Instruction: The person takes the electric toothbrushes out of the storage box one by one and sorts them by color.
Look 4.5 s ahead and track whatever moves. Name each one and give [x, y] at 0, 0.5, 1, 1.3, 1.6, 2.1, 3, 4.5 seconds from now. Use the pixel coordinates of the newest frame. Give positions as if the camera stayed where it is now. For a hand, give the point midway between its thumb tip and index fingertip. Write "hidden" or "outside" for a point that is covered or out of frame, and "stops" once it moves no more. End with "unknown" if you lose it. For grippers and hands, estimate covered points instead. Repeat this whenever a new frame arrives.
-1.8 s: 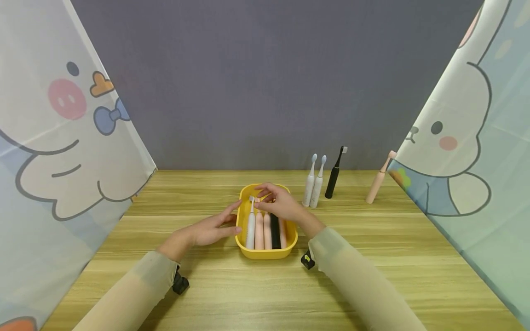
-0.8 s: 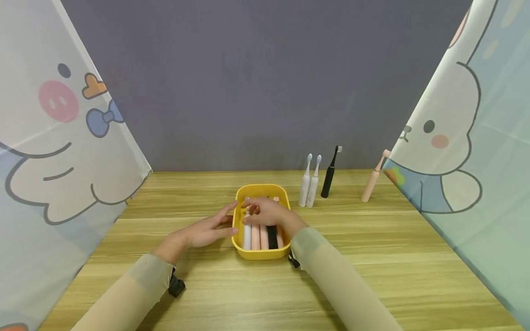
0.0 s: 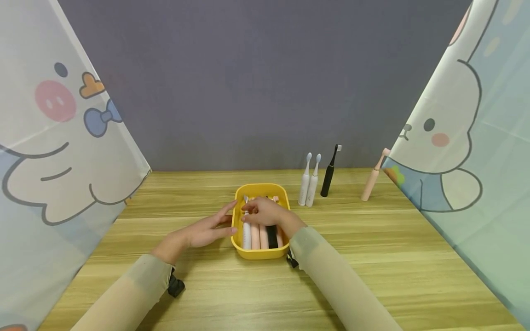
white electric toothbrush: [247, 227] [246, 225] [246, 222] [246, 220] [247, 218] [247, 219] [248, 221] [285, 196]
right hand: [239, 217] [238, 213] [238, 210] [239, 208] [241, 208] [244, 206] [242, 225] [283, 197]

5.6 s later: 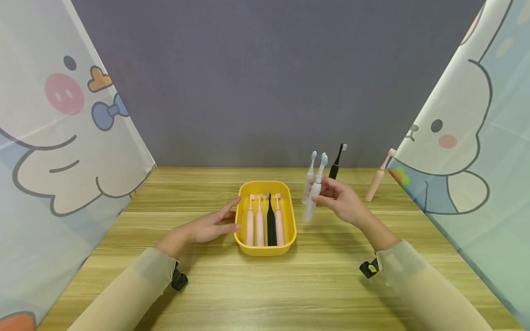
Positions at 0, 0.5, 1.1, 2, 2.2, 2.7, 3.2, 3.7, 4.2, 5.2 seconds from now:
white electric toothbrush: [315, 190] [325, 194] [334, 187] [324, 184] stops
right hand: [314, 192] [325, 193] [334, 184] [325, 181] [325, 182] [325, 182] [326, 184] [334, 187] [335, 198] [289, 197]

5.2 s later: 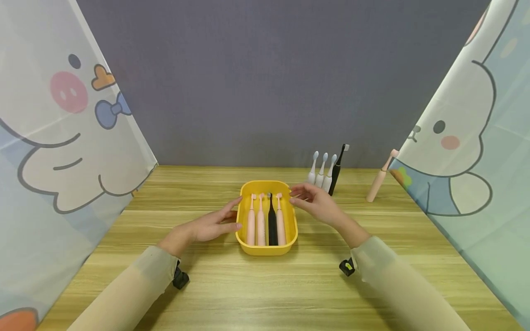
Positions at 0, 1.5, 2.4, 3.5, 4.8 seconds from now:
right hand: [290, 197] [254, 214] [253, 218] [251, 210] [259, 215]

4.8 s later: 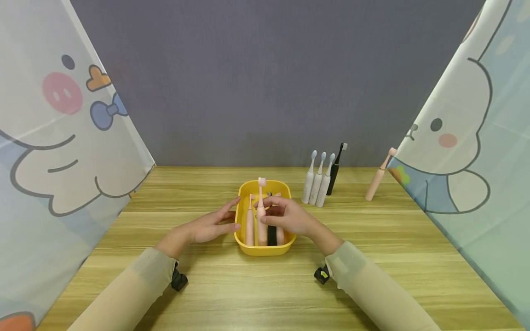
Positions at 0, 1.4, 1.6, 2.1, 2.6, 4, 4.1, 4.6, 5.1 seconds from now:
pink electric toothbrush: [262, 216] [282, 198] [291, 192] [318, 191] [338, 196] [389, 188] [392, 187] [393, 183] [393, 182]
right hand: [257, 216] [281, 195] [290, 191] [318, 191] [338, 195] [392, 184] [394, 183] [400, 179] [399, 178]

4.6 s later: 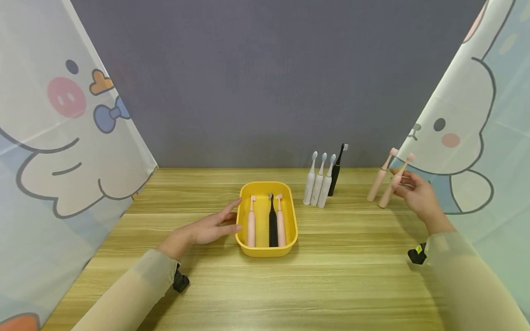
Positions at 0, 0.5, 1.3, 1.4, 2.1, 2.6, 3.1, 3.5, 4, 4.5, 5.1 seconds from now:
right hand: [402, 179] [401, 178] [399, 177] [398, 177] [396, 177] [397, 177] [405, 179] [406, 186] [374, 192] [327, 197] [278, 200]

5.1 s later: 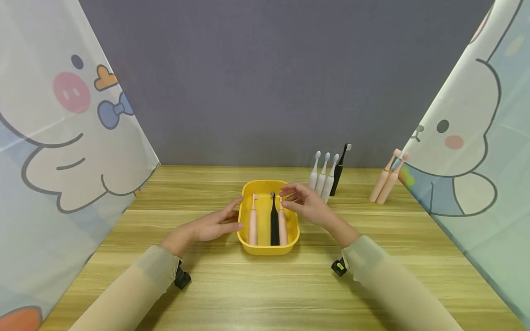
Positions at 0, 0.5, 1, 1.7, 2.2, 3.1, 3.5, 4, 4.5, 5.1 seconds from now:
right hand: [281, 199] [258, 200] [249, 206] [245, 219] [245, 219] [244, 207] [245, 208] [253, 213] [254, 217] [253, 222]

